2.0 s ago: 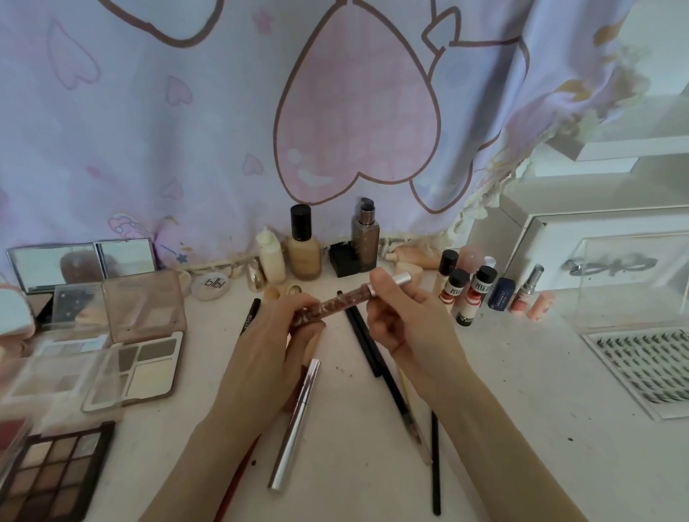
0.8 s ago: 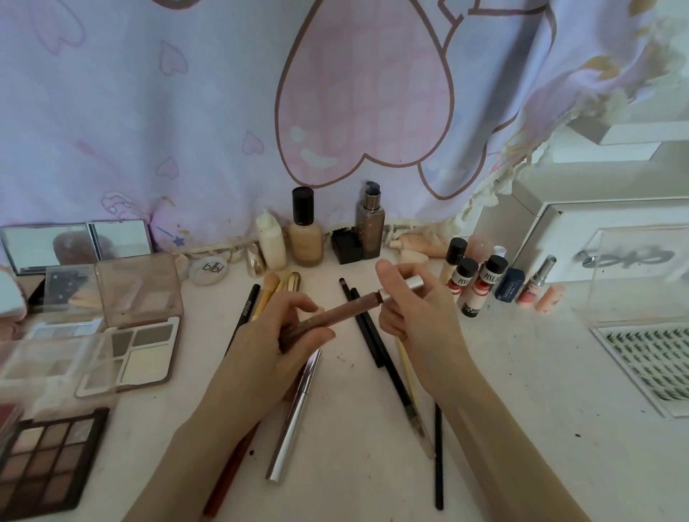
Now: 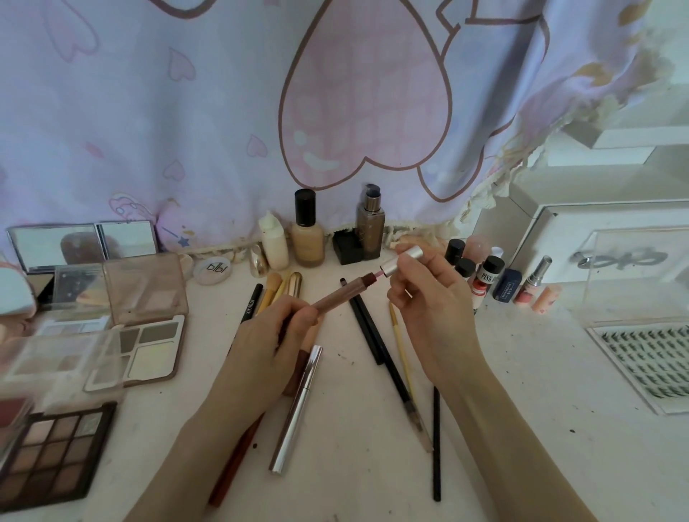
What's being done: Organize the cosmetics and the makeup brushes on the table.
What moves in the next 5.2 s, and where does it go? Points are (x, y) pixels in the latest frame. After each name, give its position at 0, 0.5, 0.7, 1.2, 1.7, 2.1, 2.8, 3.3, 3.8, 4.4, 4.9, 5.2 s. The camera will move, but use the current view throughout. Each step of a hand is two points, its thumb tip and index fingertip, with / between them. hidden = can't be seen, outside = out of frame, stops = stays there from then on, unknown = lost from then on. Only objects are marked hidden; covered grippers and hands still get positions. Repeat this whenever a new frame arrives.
brown lip gloss with silver cap: (355, 287) (353, 275) (386, 281) (542, 266) (525, 262) stops
peach lip gloss tube: (305, 350) (305, 350) (305, 350) (305, 350) (305, 350) (305, 350) (305, 350) (298, 355) (314, 315) (327, 319) (327, 316) (332, 314)
left hand: (311, 307)/(318, 325) (325, 320)/(334, 322) (322, 318)/(334, 312) (318, 335)/(324, 292) (322, 335)/(325, 293) (322, 335)/(325, 293) (325, 336)/(321, 294) (273, 317)/(286, 299) (309, 321)/(312, 297) (302, 307)/(303, 339) (302, 312)/(304, 328) (306, 314)/(306, 312)
right hand: (395, 258)/(392, 251) (328, 304)/(323, 296) (367, 296)/(363, 294) (524, 282)/(518, 284) (506, 292)/(502, 290) (498, 302)/(494, 295) (473, 307)/(473, 313) (312, 322)/(300, 309) (340, 308)/(339, 309) (367, 292)/(357, 304) (362, 298)/(365, 307) (369, 299)/(369, 304)

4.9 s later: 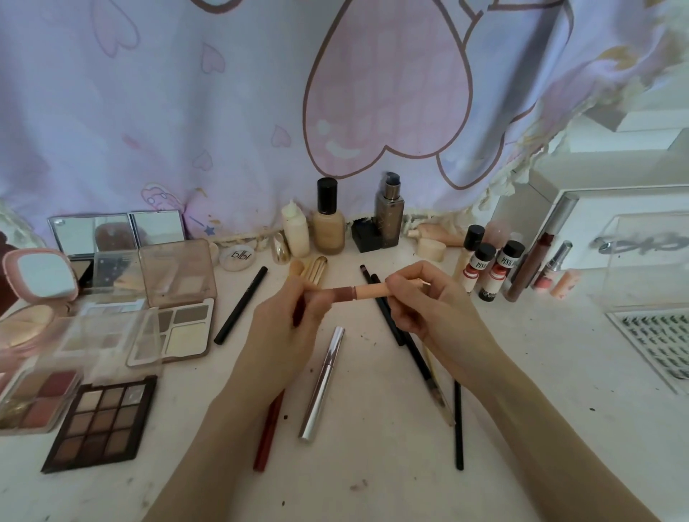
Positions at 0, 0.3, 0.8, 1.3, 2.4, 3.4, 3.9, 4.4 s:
peach lip gloss tube: (358, 292) (362, 290) (333, 293) (401, 246) (559, 257) stops
slim silver mascara tube: (322, 382) (322, 382) (322, 382) (322, 382) (322, 382) (322, 382) (320, 363) (366, 312)
left hand: (329, 293)/(331, 308) (332, 295)/(333, 293) (289, 263)/(315, 266) (349, 316)/(353, 277) (345, 322)/(360, 290) (309, 311)/(335, 296) (308, 298)/(329, 286) (370, 326)/(360, 300)
right hand: (386, 280)/(389, 289) (393, 281)/(392, 286) (359, 316)/(349, 304) (402, 284)/(401, 278) (538, 288)/(538, 282) (422, 313)/(416, 309) (341, 351)/(337, 337) (383, 273)/(389, 297)

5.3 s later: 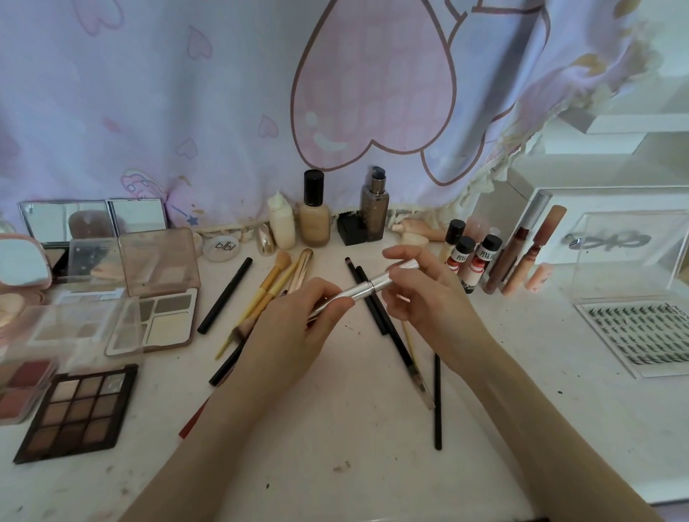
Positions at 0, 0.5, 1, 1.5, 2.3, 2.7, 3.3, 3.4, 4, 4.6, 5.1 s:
slim silver mascara tube: (361, 291) (363, 293) (370, 276) (383, 275) (572, 268) (561, 261) (557, 261) stops
gold mascara tube: (299, 273) (299, 273) (299, 273) (299, 273) (299, 273) (299, 273) (299, 273) (299, 273) (299, 273) (299, 273) (293, 287)
left hand: (350, 304)/(349, 305) (352, 309)/(348, 314) (339, 288)/(347, 298) (363, 301)/(363, 313) (372, 333)/(359, 281) (371, 334)/(360, 284) (371, 336)/(362, 285) (370, 335)/(361, 285) (371, 334)/(361, 285) (293, 290)/(290, 275) (284, 289)/(290, 269)
right hand: (388, 269)/(381, 262) (385, 261)/(395, 286) (398, 260)/(385, 261) (373, 285)/(366, 278) (553, 275)/(551, 275) (542, 281)/(543, 276) (533, 285)/(536, 279) (533, 285)/(535, 279) (532, 309)/(542, 301) (320, 278)/(299, 253) (305, 282)/(304, 272)

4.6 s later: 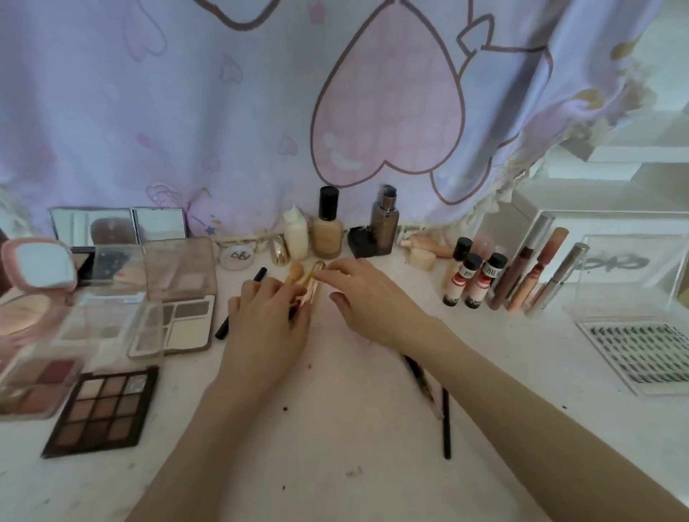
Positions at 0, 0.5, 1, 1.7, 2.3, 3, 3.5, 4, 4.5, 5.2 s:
gold mascara tube: (310, 284) (310, 297) (328, 307) (349, 328) (383, 324) (383, 313) (386, 333) (406, 334) (472, 343) (533, 356)
left hand: (307, 299)/(303, 285) (298, 299)/(304, 280) (309, 278)/(310, 301) (320, 291)/(316, 327) (358, 312)/(345, 342) (365, 311)/(359, 330) (371, 313)/(347, 331) (382, 298)/(377, 317) (455, 284)/(428, 312) (366, 332)/(364, 309)
right hand: (333, 289)/(313, 264) (317, 292)/(316, 283) (322, 315)/(325, 307) (352, 335)/(345, 348) (402, 325)/(398, 320) (411, 307)/(402, 297) (411, 346)/(396, 326) (413, 348)/(409, 338) (476, 353)/(470, 350) (536, 363)/(540, 366)

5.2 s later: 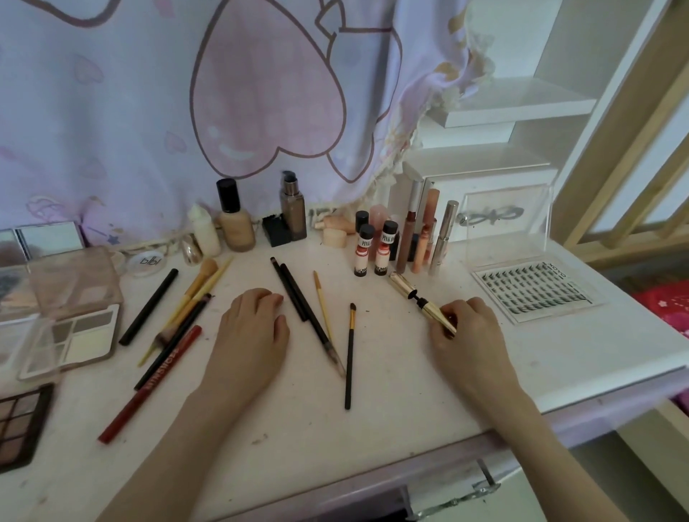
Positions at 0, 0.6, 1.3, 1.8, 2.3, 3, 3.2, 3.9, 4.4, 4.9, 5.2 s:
gold mascara tube: (428, 308) (462, 317) (456, 312) stops
black brush with gold ferrule: (350, 356) (350, 356) (350, 356) (353, 353) (328, 286) (296, 231) (279, 255) (272, 283) (292, 282) (301, 256) (316, 243)
thin yellow brush: (323, 307) (323, 307) (323, 307) (323, 307) (320, 306) (283, 264) (280, 264) (273, 294) (288, 291) (293, 230) (321, 220)
yellow brush with peach bristles: (192, 291) (192, 291) (192, 291) (192, 291) (192, 291) (192, 291) (194, 279) (191, 267) (219, 267) (235, 244) (222, 222)
yellow brush with brown bristles: (195, 301) (195, 301) (195, 301) (195, 301) (195, 301) (195, 301) (213, 278) (205, 260) (229, 262) (251, 243) (254, 251)
black eyeliner pen: (149, 307) (149, 307) (149, 307) (149, 307) (149, 307) (149, 307) (149, 307) (202, 303) (237, 301) (226, 288) (217, 279)
black cosmetic pencil: (173, 341) (173, 341) (173, 341) (173, 341) (173, 341) (173, 341) (173, 341) (174, 337) (178, 343) (183, 352) (183, 352)
left hand: (278, 313)/(278, 292) (277, 314)/(277, 293) (277, 315)/(277, 294) (279, 314)/(280, 291) (279, 312)/(281, 287) (197, 280)/(205, 269) (197, 285)/(182, 282) (190, 277)/(171, 278) (219, 272)/(204, 279) (238, 247)/(245, 261) (230, 229)/(235, 240)
right hand: (432, 313)/(437, 315) (461, 326)/(472, 314) (443, 317)/(461, 299) (343, 317)/(361, 323) (325, 287)/(336, 290) (283, 233)/(287, 251) (270, 246)/(261, 251) (256, 274)/(253, 279) (276, 268)/(266, 278) (282, 233)/(273, 246) (289, 225)/(279, 237)

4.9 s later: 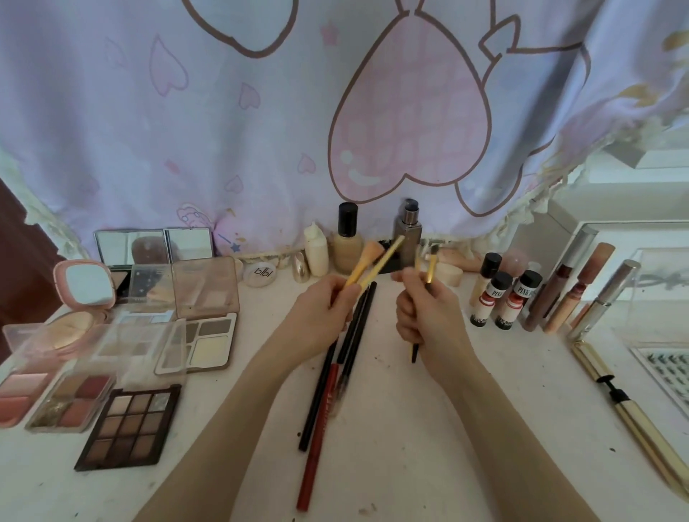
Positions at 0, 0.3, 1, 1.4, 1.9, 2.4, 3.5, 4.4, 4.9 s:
black brush with gold ferrule: (425, 301) (448, 291) (398, 307) (393, 330) (386, 322) (317, 331) (293, 347) (275, 349) (265, 350)
thin yellow brush: (419, 269) (456, 265) (397, 310) (397, 349) (380, 329) (313, 349) hidden (275, 328) (275, 328)
yellow brush with peach bristles: (354, 276) (350, 255) (284, 287) (326, 320) (287, 316) (252, 330) (252, 337) stops
yellow brush with brown bristles: (369, 276) (375, 287) (375, 296) (378, 326) (370, 306) (287, 346) (260, 338) stops
black eyeliner pen: (339, 321) (336, 313) (309, 327) (335, 344) (336, 353) (336, 353) (336, 353) (336, 353) (343, 335)
long black pencil with clear cap: (354, 344) (354, 344) (354, 344) (358, 369) (370, 340) stops
left hand: (356, 279)/(360, 293) (356, 262)/(358, 274) (284, 288)/(286, 310) (328, 318)/(332, 333) (293, 314)/(289, 336) (252, 354)/(261, 334) (270, 367)/(278, 356) (343, 314)/(332, 302) (355, 300)/(341, 317)
right hand: (402, 269)/(391, 282) (414, 263)/(402, 276) (365, 291)/(356, 308) (365, 314)/(360, 333) (359, 294)/(352, 320) (281, 305)/(290, 341) (287, 317)/(291, 322) (397, 303)/(390, 300) (392, 304)/(386, 306)

